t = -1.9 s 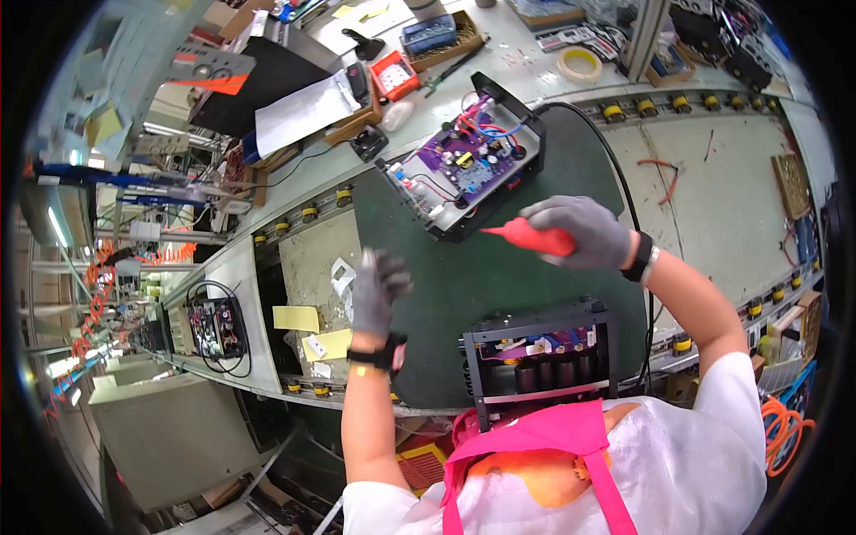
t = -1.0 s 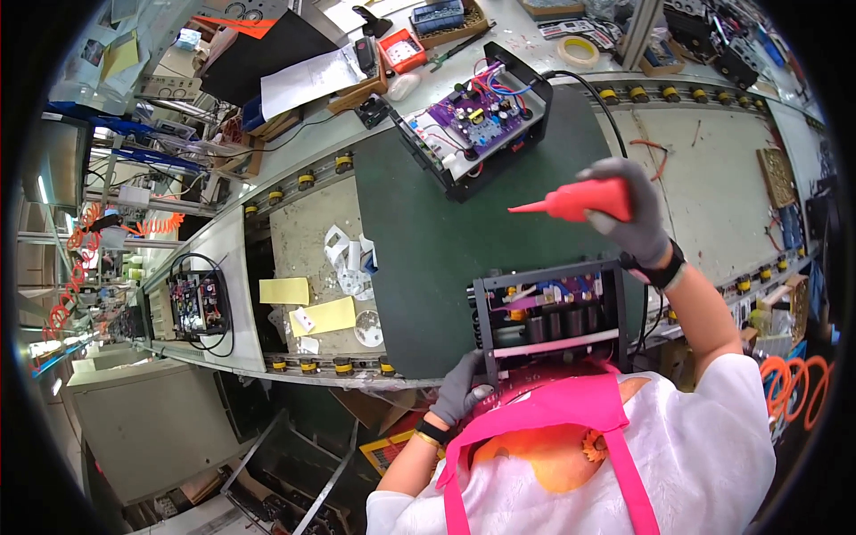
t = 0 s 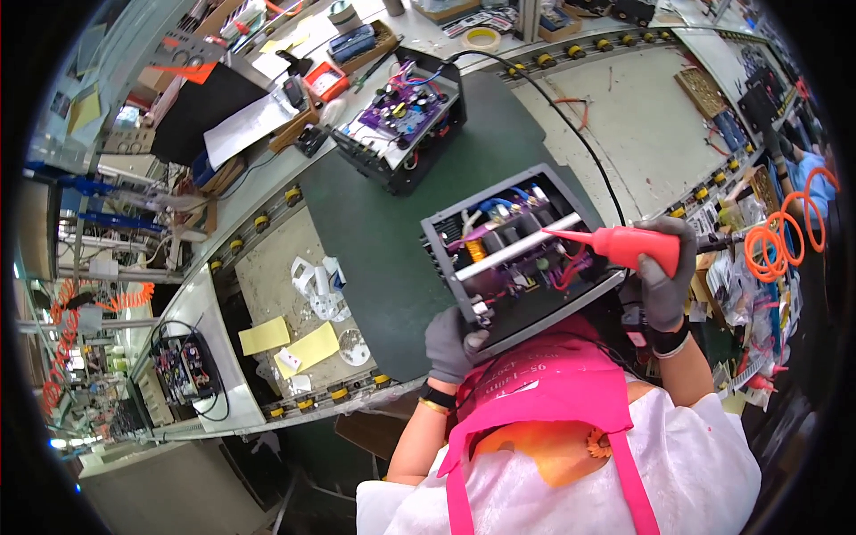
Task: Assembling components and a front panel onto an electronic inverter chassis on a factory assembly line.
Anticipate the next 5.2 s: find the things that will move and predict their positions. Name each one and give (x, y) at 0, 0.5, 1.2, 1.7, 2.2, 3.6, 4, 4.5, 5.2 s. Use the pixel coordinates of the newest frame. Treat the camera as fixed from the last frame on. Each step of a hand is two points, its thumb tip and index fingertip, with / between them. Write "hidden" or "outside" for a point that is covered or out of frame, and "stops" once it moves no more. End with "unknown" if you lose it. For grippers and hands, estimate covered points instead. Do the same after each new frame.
red squeeze glue bottle: (631, 247) (630, 241) (626, 242) (603, 269) (582, 263) (534, 265) (510, 271) (534, 264) (523, 274)
open black inverter chassis with cord: (519, 261) (525, 244) (524, 241) (516, 246) (514, 246) (507, 220) stops
left hand: (492, 330)/(470, 306) (465, 309)/(458, 289) (464, 310)/(460, 290) (467, 312)/(456, 291) (472, 315)/(459, 296) (433, 260)/(432, 265) (427, 258)/(433, 267) (426, 248)/(434, 259) (422, 244)/(432, 259)
right hand: (640, 258)/(659, 227) (635, 249)/(653, 220) (630, 250)/(647, 222) (607, 280)/(621, 248) (582, 272)/(591, 238) (535, 282)/(557, 247) (506, 284)/(520, 257) (525, 280)/(544, 246) (521, 290)/(536, 260)

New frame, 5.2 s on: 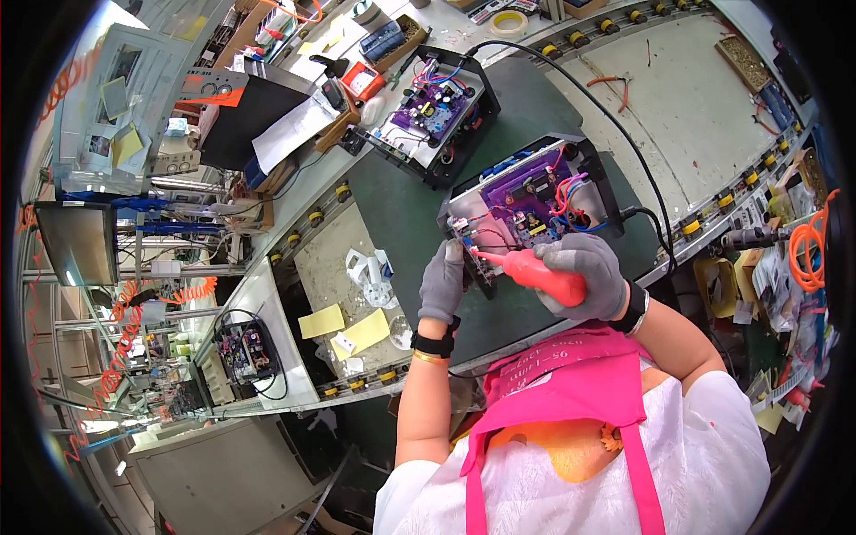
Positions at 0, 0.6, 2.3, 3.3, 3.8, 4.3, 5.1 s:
red squeeze glue bottle: (538, 274) (552, 280) (765, 367) hidden hidden hidden hidden
open black inverter chassis with cord: (532, 210) (502, 177) (510, 186) stops
left hand: (453, 240)/(467, 252) (414, 175)/(442, 207) (543, 289)/(548, 305) (383, 315)/(393, 316) (431, 227)/(433, 225) (442, 191)/(430, 183) (475, 263)/(495, 255)
right hand: (540, 289)/(547, 262) (561, 297)/(555, 284) (769, 345)/(778, 340) (541, 245)/(534, 236) (634, 146)/(635, 137) (612, 198)/(611, 181) (557, 77)/(555, 63)

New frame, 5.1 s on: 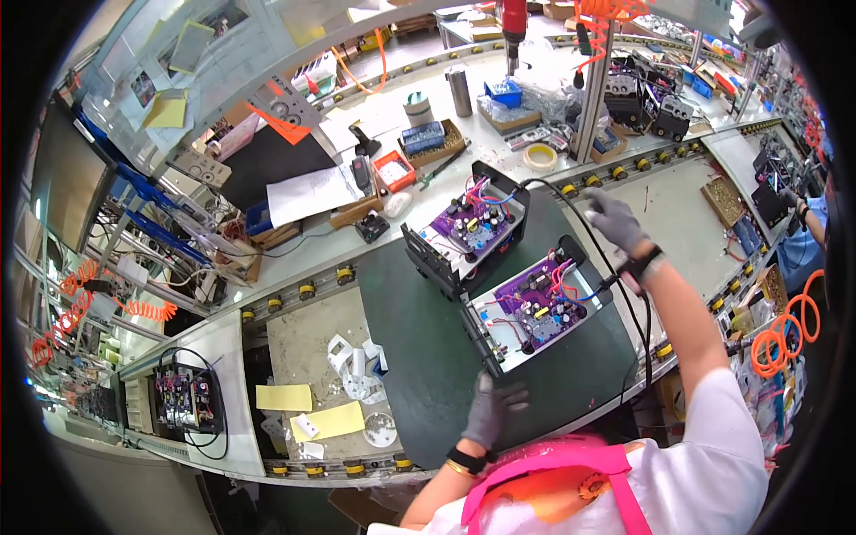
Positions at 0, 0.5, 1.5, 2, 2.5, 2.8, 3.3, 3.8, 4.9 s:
open black inverter chassis with cord: (535, 308) (509, 317) (468, 336) stops
open black inverter chassis with cord: (468, 229) (505, 244) (527, 277) stops
white barcode label strip: hidden hidden (758, 445) (741, 458) (758, 457) (675, 454) (619, 476) (614, 455) (642, 437)
left hand: (482, 374)/(494, 369) (419, 351)/(435, 345) (428, 383)/(437, 369) (631, 412)/(622, 399) (723, 470)/(722, 452) (688, 435)/(694, 420) (598, 447)/(610, 428) (613, 485)/(591, 437) (636, 437)/(637, 402)
right hand: (587, 221)/(586, 207) (619, 296)/(615, 296) (742, 453)/(746, 456) (758, 443)/(759, 438) (764, 455)/(762, 439) (677, 477)/(665, 465) (625, 466)/(613, 466) (617, 419)/(606, 416) (648, 430)/(646, 414)

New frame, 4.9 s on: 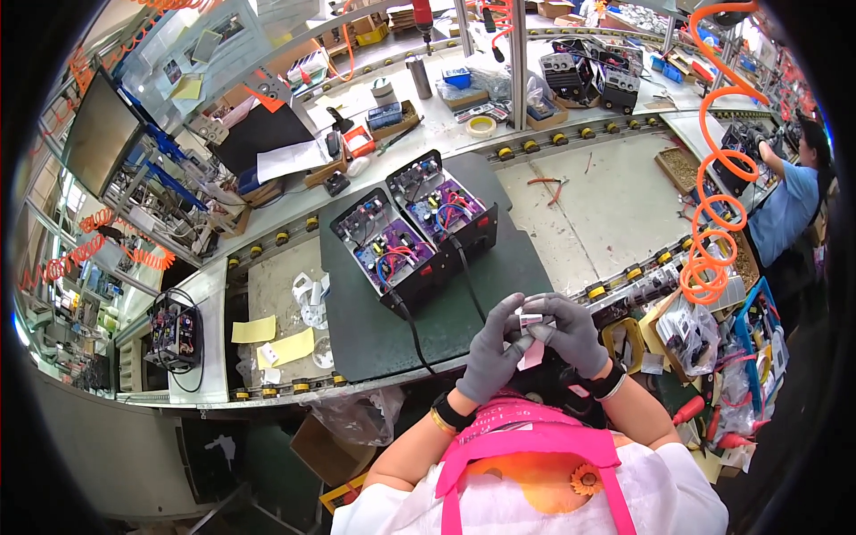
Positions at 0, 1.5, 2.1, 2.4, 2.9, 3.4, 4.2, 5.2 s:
white barcode label strip: (531, 337) (484, 268) (483, 266) (482, 266) (496, 271) (472, 323) (430, 350) (431, 305)
left hand: (527, 340)/(519, 297) (460, 379)/(456, 361) (459, 373)/(455, 357) (459, 373)/(455, 355) (455, 364)/(447, 344) (477, 333)/(456, 300) (429, 356)/(418, 334) (414, 375)/(404, 356)
right hand: (535, 329)/(528, 309) (476, 234)/(473, 233) (475, 234)/(472, 233) (475, 234)/(472, 233) (498, 240)/(495, 245) (479, 322)/(467, 313) (434, 345)/(427, 345) (423, 281)/(420, 280)

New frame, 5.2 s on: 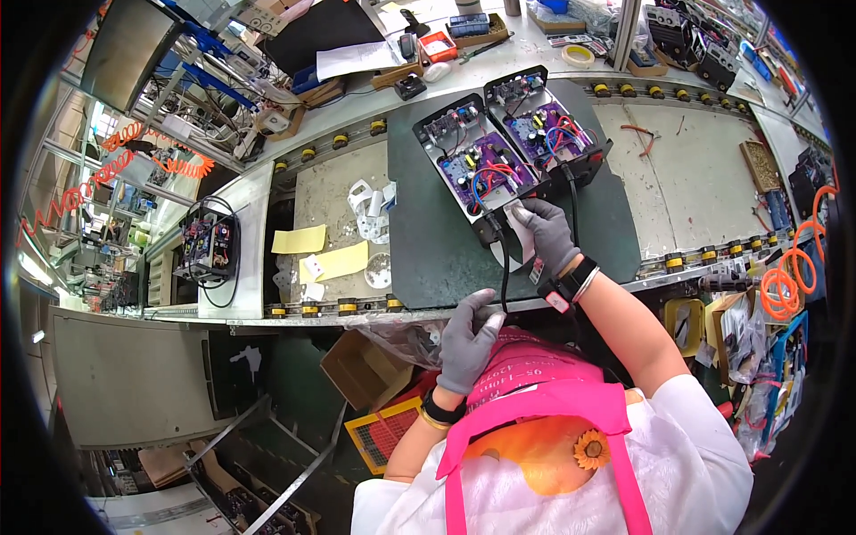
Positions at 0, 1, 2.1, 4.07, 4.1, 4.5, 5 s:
open black inverter chassis with cord: (476, 166) (476, 166) (476, 166) (496, 221) (497, 220) (495, 231) (535, 224)
open black inverter chassis with cord: (544, 131) (544, 131) (544, 131) (582, 160) (583, 159) (577, 148) (581, 123)
white barcode label strip: (520, 237) (527, 254) hidden hidden hidden hidden hidden
left hand: (497, 317)/(487, 293) (498, 317)/(491, 294) (495, 226)/(493, 212) (501, 279)/(492, 251) (485, 279)/(479, 247) (471, 278)/(458, 260) (547, 272)/(518, 260)
right hand: (517, 209)/(512, 206) (519, 219)/(518, 227) (729, 415)/(743, 407) (573, 217)/(577, 186) (571, 214)/(576, 184) (583, 185)/(587, 167) (611, 153)/(612, 140)

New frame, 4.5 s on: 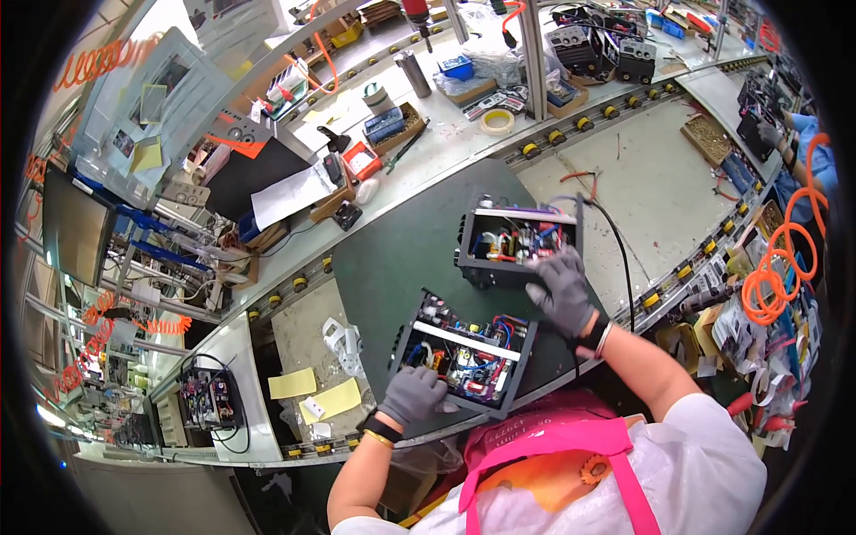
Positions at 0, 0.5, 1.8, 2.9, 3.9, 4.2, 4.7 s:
open black inverter chassis with cord: (463, 356) (498, 337) (493, 321) stops
open black inverter chassis with cord: (519, 243) (517, 210) stops
small shiny rectangular sticker: hidden hidden hidden (700, 373) (593, 370) (534, 369) (525, 355)
left hand: (454, 403)/(437, 392) (521, 378)/(492, 376) (604, 411)/(590, 403) (628, 423)/(623, 409) (578, 390)/(572, 379) (521, 377)/(507, 342) (526, 368)/(510, 337)
right hand: (534, 285)/(533, 266) (555, 235)/(552, 222) (734, 292)/(739, 281) (692, 382)/(686, 381) (593, 380)/(585, 372) (538, 371)/(530, 364) (528, 354)/(524, 350)

